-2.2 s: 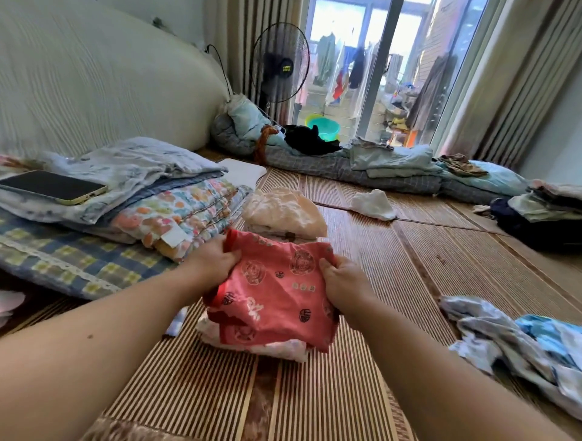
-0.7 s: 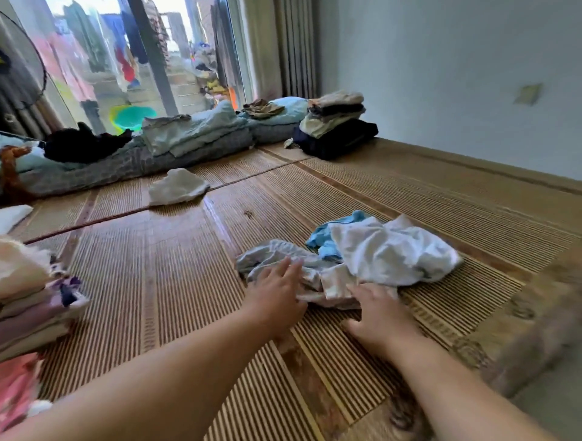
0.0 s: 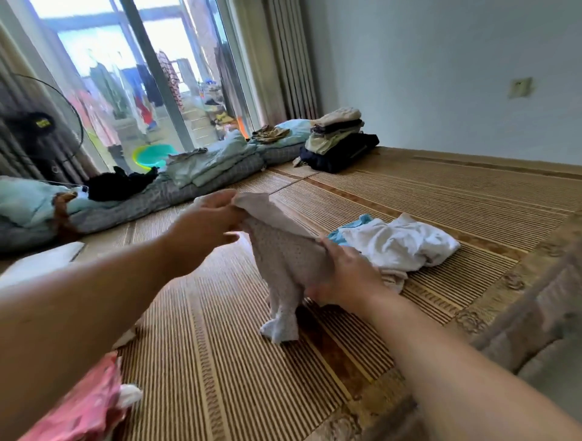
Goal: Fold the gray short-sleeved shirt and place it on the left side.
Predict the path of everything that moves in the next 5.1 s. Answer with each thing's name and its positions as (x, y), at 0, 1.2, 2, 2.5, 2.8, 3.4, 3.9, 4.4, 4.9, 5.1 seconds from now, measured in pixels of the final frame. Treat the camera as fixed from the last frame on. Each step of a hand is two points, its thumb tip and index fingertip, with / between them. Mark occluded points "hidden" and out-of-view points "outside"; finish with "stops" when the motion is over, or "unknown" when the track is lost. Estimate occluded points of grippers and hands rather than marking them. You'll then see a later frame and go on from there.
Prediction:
gray dotted short-sleeved shirt: (284, 259) (291, 312) (251, 352) (253, 322) (222, 278) (260, 329) (277, 345) (277, 344) (287, 355) (290, 358)
left hand: (256, 218)/(263, 210) (277, 279)/(280, 303) (261, 243)/(263, 242) (132, 279)/(110, 285) (46, 198)/(38, 202) (153, 246)/(137, 264) (212, 290)/(205, 298) (180, 310)/(177, 316) (237, 289)/(234, 293) (237, 300)/(223, 306)
right hand: (302, 288)/(318, 237) (280, 214)/(286, 227) (251, 307)/(228, 270) (276, 249)/(260, 210) (265, 122)/(291, 156) (287, 202)/(289, 214) (300, 265)/(311, 268) (326, 254)/(329, 258) (295, 268)/(299, 268) (285, 288)/(303, 287)

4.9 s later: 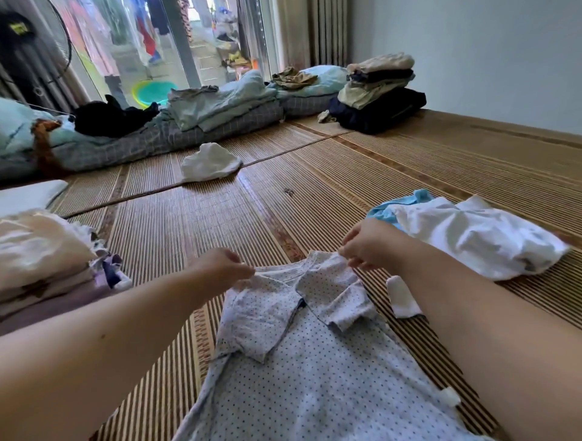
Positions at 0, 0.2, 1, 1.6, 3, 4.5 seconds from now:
gray dotted short-sleeved shirt: (309, 359) (310, 359) (303, 387) (265, 409) outside outside
left hand: (255, 271)/(250, 275) (251, 283)/(232, 288) (208, 438)/(219, 432) outside outside outside
right hand: (337, 253)/(341, 253) (318, 277)/(339, 277) (391, 376)/(391, 382) (333, 361)/(330, 327) outside outside

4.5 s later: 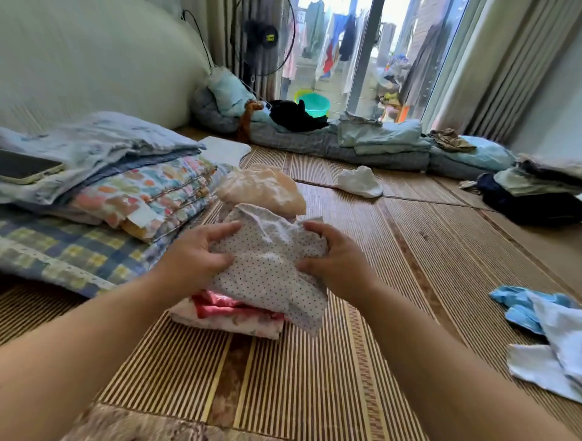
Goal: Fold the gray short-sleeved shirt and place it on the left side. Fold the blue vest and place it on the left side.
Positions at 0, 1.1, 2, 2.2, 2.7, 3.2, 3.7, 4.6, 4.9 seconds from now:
gray dotted short-sleeved shirt: (270, 262) (241, 276) stops
light blue vest: (523, 306) (523, 306) (523, 306) (509, 342) (436, 301) (395, 303) (451, 363) (475, 377) (436, 321)
left hand: (235, 257)/(243, 219) (534, 403)/(537, 362) (564, 368)/(551, 343) outside/(560, 353) (444, 230)/(464, 225) (406, 219)/(429, 218) (509, 293)/(480, 290) (474, 312)/(521, 304) (412, 231)/(404, 232)
right hand: (297, 264)/(301, 223) outside (581, 372)/outside (519, 355)/(519, 332) (544, 281)/(528, 285) (553, 307)/(547, 309) (492, 295)/(495, 302) (522, 356)/(521, 348) (541, 286)/(570, 298)

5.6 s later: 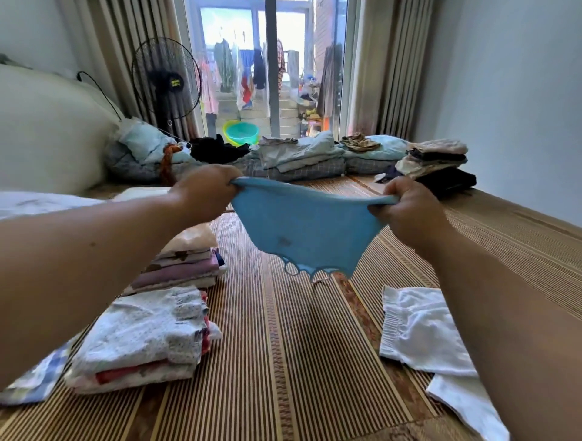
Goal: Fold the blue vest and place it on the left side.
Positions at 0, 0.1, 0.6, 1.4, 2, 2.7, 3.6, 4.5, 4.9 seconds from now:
light blue vest: (309, 227) (314, 267) (305, 406) (314, 340) (314, 337) (332, 392) (336, 432) (335, 394) (324, 439)
left hand: (237, 185)/(236, 197) (241, 227)/(248, 236) (216, 424)/(213, 435) (283, 317)/(284, 291) (263, 359)/(269, 359) (242, 316)/(244, 315) outside (302, 359)/(296, 364) (300, 353)/(310, 346)
right hand: (368, 206)/(381, 203) (367, 249)/(375, 241) (387, 425)/(362, 395) (353, 297)/(349, 288) (373, 364)/(366, 362) (405, 300)/(392, 299) (419, 404)/(400, 416) (339, 338)/(340, 340) (312, 388)/(294, 361)

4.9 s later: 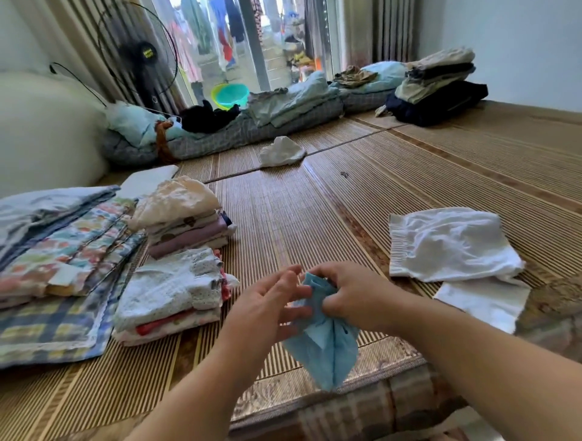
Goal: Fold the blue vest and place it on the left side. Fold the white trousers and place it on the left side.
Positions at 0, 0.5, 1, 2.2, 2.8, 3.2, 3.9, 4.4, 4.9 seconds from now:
light blue vest: (325, 336) (270, 286) (245, 316) (166, 273) (159, 275) stops
white trousers: (457, 250) (457, 250) (457, 250) (457, 250) (457, 250) (433, 260) (403, 249) (342, 165) (258, 152)
left hand: (295, 273)/(308, 270) (252, 296)/(260, 275) (207, 304)/(207, 298) (148, 287)/(150, 260) (382, 295)/(385, 255) (413, 261)/(417, 255) (365, 240)/(365, 244) outside outside
right hand: (317, 305)/(298, 286) (293, 258)/(265, 246) (252, 256)/(256, 257) (180, 275)/(188, 249) (400, 269)/(422, 219) (480, 257)/(468, 260) (407, 154)/(411, 166) outside unknown

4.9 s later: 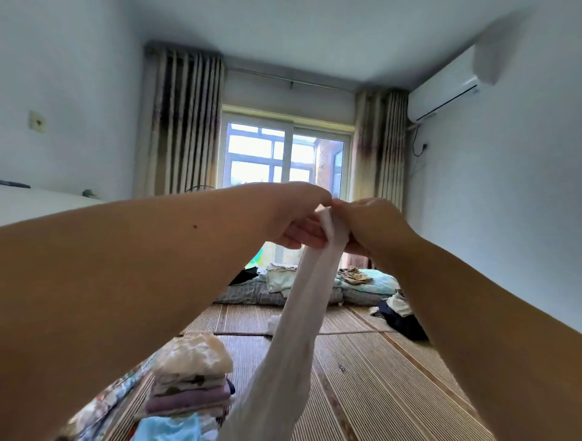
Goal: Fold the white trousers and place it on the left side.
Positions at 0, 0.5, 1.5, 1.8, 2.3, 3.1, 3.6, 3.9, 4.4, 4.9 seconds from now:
white trousers: (291, 341) (355, 337) (346, 327) outside outside outside outside outside outside outside
left hand: (332, 211)/(327, 226) (345, 245)/(330, 247) (352, 325)/(341, 327) outside outside outside outside outside outside outside
right hand: (321, 201)/(330, 222) (356, 221)/(346, 217) (371, 319)/(371, 321) outside outside outside outside outside outside outside

